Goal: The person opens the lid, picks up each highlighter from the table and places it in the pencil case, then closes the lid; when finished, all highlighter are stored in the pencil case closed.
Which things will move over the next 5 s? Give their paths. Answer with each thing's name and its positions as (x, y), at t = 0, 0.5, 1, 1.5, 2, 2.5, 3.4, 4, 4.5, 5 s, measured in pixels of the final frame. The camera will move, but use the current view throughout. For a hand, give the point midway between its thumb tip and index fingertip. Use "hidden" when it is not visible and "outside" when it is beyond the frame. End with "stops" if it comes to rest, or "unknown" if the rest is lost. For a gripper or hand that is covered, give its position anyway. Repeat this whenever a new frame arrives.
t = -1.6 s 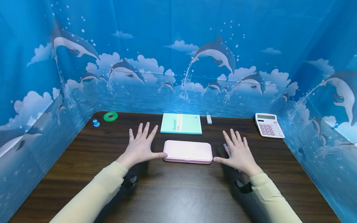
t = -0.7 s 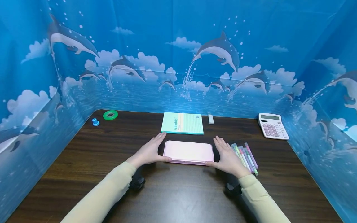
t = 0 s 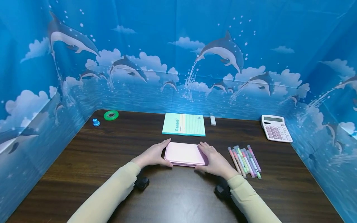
right hand: (192, 156) (187, 156) (187, 156) (188, 160) (189, 161) (189, 163) (188, 163) (189, 162) (190, 163) (194, 149)

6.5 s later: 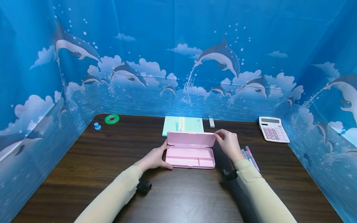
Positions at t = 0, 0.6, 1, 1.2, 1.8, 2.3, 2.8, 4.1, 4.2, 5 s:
purple-pink highlighter: (253, 159) (253, 159) (253, 159) (253, 159) (253, 159) (253, 159) (253, 159) (249, 154) (245, 153) (218, 149)
right hand: (210, 135) (210, 132) (211, 133) (210, 133) (219, 137) (240, 148) (250, 160) (249, 159) (245, 158) (219, 152)

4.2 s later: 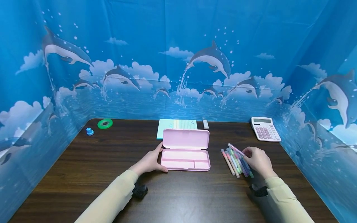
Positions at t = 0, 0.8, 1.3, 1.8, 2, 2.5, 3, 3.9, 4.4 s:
purple-pink highlighter: (239, 152) (213, 149) (202, 151) (193, 153) stops
right hand: (240, 156) (213, 151) (200, 153) (193, 155) (191, 154) (190, 154) (195, 151) (223, 153) (239, 158)

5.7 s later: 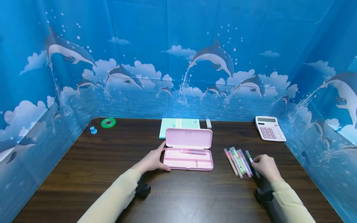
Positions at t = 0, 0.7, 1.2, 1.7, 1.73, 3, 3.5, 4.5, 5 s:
pale green highlighter: (253, 164) (245, 154) (224, 151) (205, 153) (204, 153) (197, 155) stops
right hand: (250, 164) (242, 157) (222, 153) (203, 154) (202, 154) (195, 152) (206, 151) (236, 157) (243, 163)

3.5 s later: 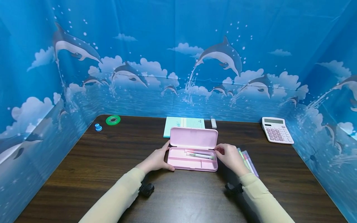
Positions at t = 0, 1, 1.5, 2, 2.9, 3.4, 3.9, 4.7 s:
lavender highlighter: (252, 164) (252, 164) (252, 164) (254, 164) (253, 160) (236, 156) (222, 154) (206, 155)
right hand: (211, 152) (242, 159) (249, 165) (252, 166) (253, 165) (237, 159) (222, 157) (206, 157)

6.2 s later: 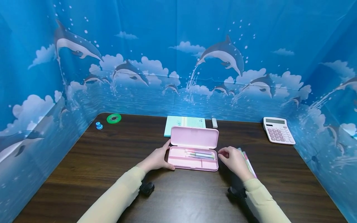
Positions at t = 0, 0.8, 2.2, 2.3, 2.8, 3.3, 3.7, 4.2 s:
light pink highlighter: (250, 165) (250, 165) (253, 163) (252, 161) (237, 156) (217, 155) (204, 155) (199, 154)
right hand: (215, 155) (244, 163) (252, 167) (252, 166) (238, 159) (218, 157) (205, 156) (199, 155)

